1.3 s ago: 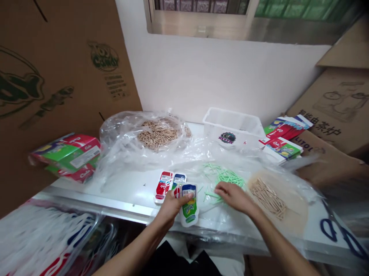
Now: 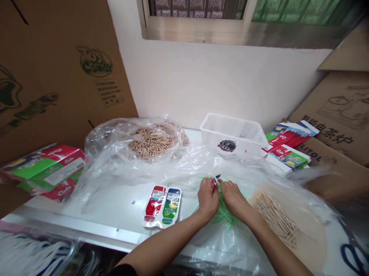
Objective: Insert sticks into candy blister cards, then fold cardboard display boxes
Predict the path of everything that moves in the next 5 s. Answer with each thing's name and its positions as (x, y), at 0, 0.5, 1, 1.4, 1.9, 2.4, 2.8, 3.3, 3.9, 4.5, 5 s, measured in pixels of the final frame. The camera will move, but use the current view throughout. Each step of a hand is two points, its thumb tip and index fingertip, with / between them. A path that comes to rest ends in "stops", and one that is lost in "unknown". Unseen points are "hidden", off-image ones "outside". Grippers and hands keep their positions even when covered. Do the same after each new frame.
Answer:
red and green twin candy pack: (216, 182) (208, 183) (213, 181) (217, 182) (211, 187) (205, 203) (204, 217) (201, 224) (201, 234) (202, 243) (205, 246)
bunch of green candy sticks: hidden (230, 184) (226, 192) (227, 194) (228, 196) (222, 201) (219, 214) (209, 202) (206, 205) (208, 212) (209, 214)
left hand: (213, 183)/(216, 185) (207, 186)/(211, 183) (215, 179)/(218, 186) (216, 179)/(216, 188) (216, 186)/(219, 194) (210, 206)/(203, 211) (202, 214)/(205, 215) (210, 215)/(204, 223) (209, 216)/(206, 225) (210, 226)/(207, 232) (211, 227)/(208, 233)
right hand: (227, 193)/(217, 178) (231, 184)/(230, 185) (228, 187)/(225, 189) (223, 202)/(219, 202) (226, 194)/(218, 193) (224, 211)/(222, 211) (223, 222)/(225, 224) (213, 208)/(210, 202) (213, 209)/(211, 201) (212, 214)/(213, 217) (213, 215)/(211, 215)

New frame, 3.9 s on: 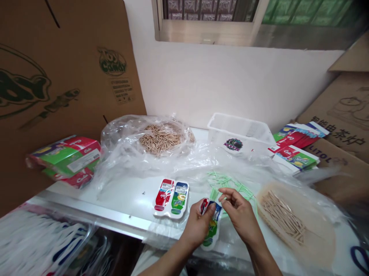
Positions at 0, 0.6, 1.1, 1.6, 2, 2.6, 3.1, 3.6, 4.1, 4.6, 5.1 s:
red and green twin candy pack: (210, 221) (211, 228) (214, 231) (214, 231) (215, 231) (215, 224) (218, 212) (220, 204) (222, 198) (223, 202) (247, 197)
bunch of green candy sticks: (214, 195) (217, 202) (218, 203) (219, 203) (219, 205) hidden hidden hidden hidden hidden hidden
bunch of brown candy sticks: hidden hidden hidden hidden hidden hidden hidden hidden hidden (270, 201) (282, 204)
left hand: (217, 204)/(214, 213) (219, 213)/(215, 220) (220, 214)/(216, 220) (221, 214)/(221, 219) (221, 214)/(218, 223) (223, 216)/(221, 219) (223, 202)/(219, 207) (224, 199)/(222, 203) (221, 188)/(223, 193) (223, 190)/(222, 198) (245, 184)/(245, 191)
right hand: (221, 199)/(219, 192) (221, 203)/(222, 206) (222, 203)/(219, 204) (223, 204)/(220, 200) (224, 205)/(224, 208) (229, 208)/(225, 210) (283, 216)/(287, 220) (284, 211)/(284, 213) (282, 208)/(277, 206) (273, 210)/(271, 208) (290, 191)/(283, 199)

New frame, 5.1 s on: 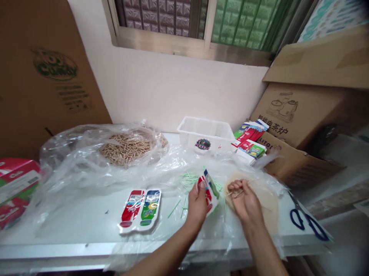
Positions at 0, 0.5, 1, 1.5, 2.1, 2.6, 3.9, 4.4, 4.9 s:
red and green twin candy pack: (208, 192) (198, 184) (196, 190) (189, 214) (188, 209) (185, 211) (187, 233) (187, 238) (186, 238)
bunch of brown candy sticks: (238, 192) (211, 195) (201, 204) (200, 201) (199, 197) hidden (180, 198) (181, 201) (181, 205)
left hand: (205, 181)/(208, 187) (196, 181)/(200, 194) (195, 188)/(199, 197) (187, 197)/(193, 205) (189, 208)/(185, 207) (183, 219)/(188, 213) (183, 209)/(187, 214) (183, 211)/(188, 217) (182, 212)/(186, 220)
right hand: (241, 179)/(238, 187) (209, 194)/(204, 191) (207, 209)/(201, 211) (207, 206)/(205, 212) (201, 205)/(197, 203) unknown

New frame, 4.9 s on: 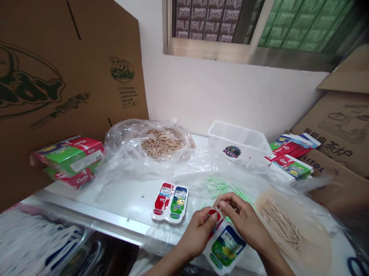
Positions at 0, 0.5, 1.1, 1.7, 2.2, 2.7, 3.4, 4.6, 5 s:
red and green twin candy pack: (223, 241) (221, 240) (224, 222) (231, 224) (206, 218) (132, 195) (129, 195) stops
red and green twin candy pack: (170, 202) (170, 202) (170, 202) (170, 202) (170, 202) (170, 202) (169, 204) (187, 218) (201, 223)
left hand: (221, 213)/(222, 222) (221, 216)/(222, 224) (225, 215)/(224, 213) (236, 227)/(232, 219) (200, 212)/(205, 206) (137, 183)/(137, 173) (157, 193)/(157, 198) (191, 208)/(188, 200) (209, 212)/(208, 218)
right hand: (221, 203)/(220, 207) (221, 205)/(216, 196) (270, 206)/(269, 209) (246, 201)/(248, 195) (213, 219)/(212, 217) (183, 213)/(181, 209) (184, 219)/(182, 209) (198, 210)/(199, 218) (222, 185)/(215, 177)

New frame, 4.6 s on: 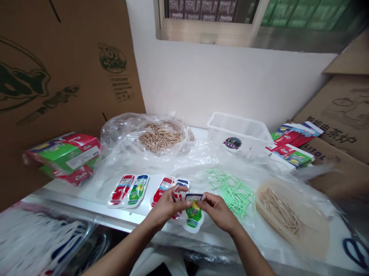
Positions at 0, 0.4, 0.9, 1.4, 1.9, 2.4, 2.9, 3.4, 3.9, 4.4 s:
red and green twin candy pack: (188, 210) (202, 214) (208, 215) (208, 209) (208, 199) (207, 201) (204, 198) (200, 193) (214, 173) (206, 166)
left hand: (191, 201)/(188, 193) (209, 204)/(209, 209) (212, 206)/(212, 209) (211, 200)/(212, 203) (209, 195)/(211, 194) (207, 196)/(211, 190) (205, 194)/(208, 195) (199, 187)/(201, 190) (209, 175)/(212, 171) (202, 167)/(206, 163)
right hand: (199, 202)/(200, 210) (222, 177)/(215, 169) (210, 177)/(207, 175) (214, 176)/(217, 175) (214, 182)/(215, 179) unknown

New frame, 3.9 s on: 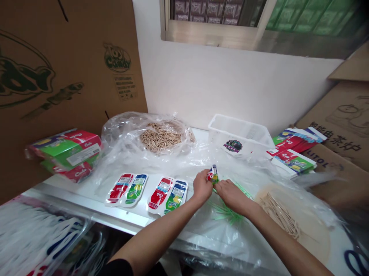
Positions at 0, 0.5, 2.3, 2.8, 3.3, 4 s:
red and green twin candy pack: (213, 176) (205, 168) (212, 186) (216, 197) (214, 207) (205, 205)
bunch of green candy sticks: hidden hidden (225, 191) (233, 192) (226, 189) (230, 201)
left hand: (208, 177)/(212, 174) (201, 169)/(205, 165) (211, 177)/(213, 179) (219, 190)/(216, 197) (219, 199)/(212, 207) (212, 202)/(201, 204)
right hand: (221, 193)/(218, 195) (209, 204)/(210, 200) (222, 194)/(221, 200) (225, 189)/(218, 196) (223, 194)/(223, 199) (227, 205)/(227, 210)

